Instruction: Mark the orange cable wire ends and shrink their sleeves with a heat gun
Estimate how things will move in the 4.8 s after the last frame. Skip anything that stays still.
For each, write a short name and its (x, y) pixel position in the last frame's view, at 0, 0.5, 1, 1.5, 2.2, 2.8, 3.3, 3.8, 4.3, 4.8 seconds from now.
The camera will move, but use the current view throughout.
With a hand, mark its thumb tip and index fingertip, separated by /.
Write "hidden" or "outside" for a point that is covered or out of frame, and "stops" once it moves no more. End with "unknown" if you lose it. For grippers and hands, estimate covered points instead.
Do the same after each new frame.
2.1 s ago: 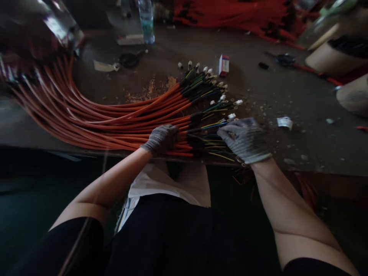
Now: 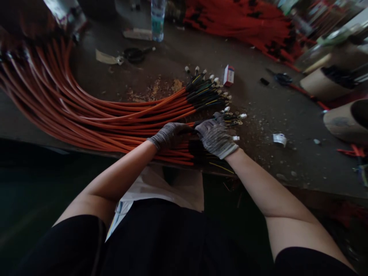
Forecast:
orange cable with black sleeve: (138, 133) (140, 132) (145, 130) hidden hidden hidden hidden hidden hidden hidden
left hand: (190, 136)/(192, 132) (187, 134)/(185, 135) (185, 130)/(184, 127) (193, 135)/(195, 129) (188, 133)/(184, 132) (188, 131)/(189, 125) (190, 132)/(194, 128) (187, 130)/(185, 131) (192, 124)/(190, 119) (193, 125)/(195, 121)
right hand: (198, 132)/(196, 131) (215, 133)/(211, 132) (215, 121)/(209, 121) (206, 130)/(203, 130) (216, 130)/(210, 130) (205, 126)/(203, 123) (200, 129)/(197, 128) unknown

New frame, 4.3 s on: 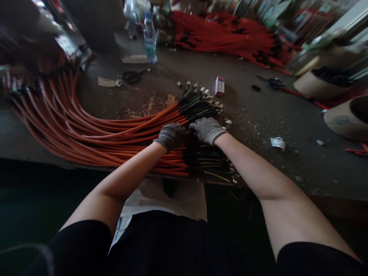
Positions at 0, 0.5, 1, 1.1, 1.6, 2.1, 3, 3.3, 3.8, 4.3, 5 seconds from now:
right hand: (194, 132)/(191, 129) (197, 134)/(196, 132) (193, 134)/(193, 132) (193, 133)/(192, 132) (198, 133)/(195, 130) (199, 132)/(198, 131) (212, 135)/(210, 129) (210, 129)/(207, 131) (198, 124)/(196, 121) (196, 129)/(193, 129) (197, 121)/(193, 118)

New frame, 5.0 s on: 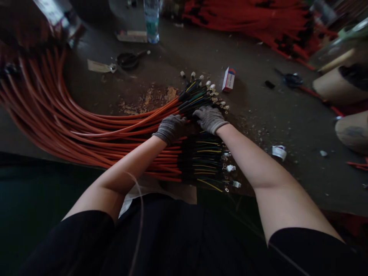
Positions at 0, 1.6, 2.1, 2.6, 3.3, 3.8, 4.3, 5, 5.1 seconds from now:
left hand: (185, 127)/(185, 122) (185, 129)/(187, 124) (184, 129)/(186, 125) (190, 129)/(194, 124) (179, 124)/(181, 120) (182, 126)/(180, 122) (185, 127)/(186, 124) (181, 124)/(179, 122) (182, 124)/(180, 120)
right hand: (197, 122)/(194, 118) (198, 124)/(195, 122) (204, 123)/(201, 122) (202, 125)/(200, 124) (204, 108)/(200, 107) (199, 122)/(197, 118) (199, 122)/(197, 121) (193, 120)/(193, 119) (192, 120)/(191, 119)

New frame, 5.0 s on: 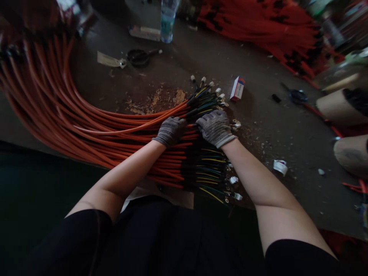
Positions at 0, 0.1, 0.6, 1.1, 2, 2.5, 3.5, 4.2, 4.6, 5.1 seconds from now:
left hand: (187, 127)/(184, 125) (188, 128)/(186, 123) (188, 129)/(189, 125) (183, 124)/(181, 122) (186, 127)/(187, 122) (184, 116)/(182, 114) (185, 124)/(188, 119) (186, 115)/(187, 114) (191, 120)/(193, 115) unknown
right hand: (200, 125)/(199, 124) (198, 125)/(197, 124) (194, 127)/(193, 125) (213, 114)/(211, 114) (195, 123)/(192, 121) (211, 127)/(207, 120) (197, 120)/(196, 119) (198, 114)/(197, 111) (201, 116)/(198, 115) (206, 106)/(202, 103)

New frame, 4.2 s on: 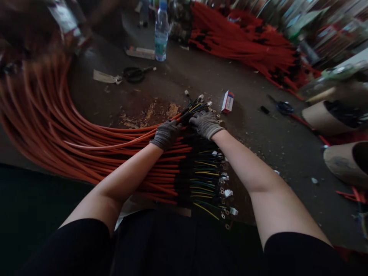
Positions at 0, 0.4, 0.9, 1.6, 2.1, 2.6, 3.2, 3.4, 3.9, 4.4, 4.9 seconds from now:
right hand: (191, 127)/(190, 124) (193, 129)/(191, 127) (199, 119)/(194, 116) (189, 125)/(188, 124) (194, 125)/(191, 124) (193, 119)/(189, 117) (194, 124)/(192, 123) (192, 124)/(189, 124) (188, 117)/(187, 116) (192, 122)/(189, 121) (204, 122)/(200, 115)

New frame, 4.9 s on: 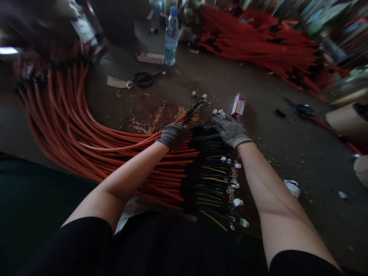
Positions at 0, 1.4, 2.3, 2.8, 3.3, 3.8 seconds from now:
left hand: (186, 128)/(187, 124) (185, 126)/(188, 120) (187, 122)/(187, 120) (189, 138)/(192, 129) (194, 136)/(196, 132) (197, 138)/(200, 134)
right hand: (212, 124)/(208, 117) (198, 120)/(196, 120) (212, 125)/(209, 119) (214, 124)/(208, 120) (212, 132)/(209, 129) (207, 138)/(204, 136)

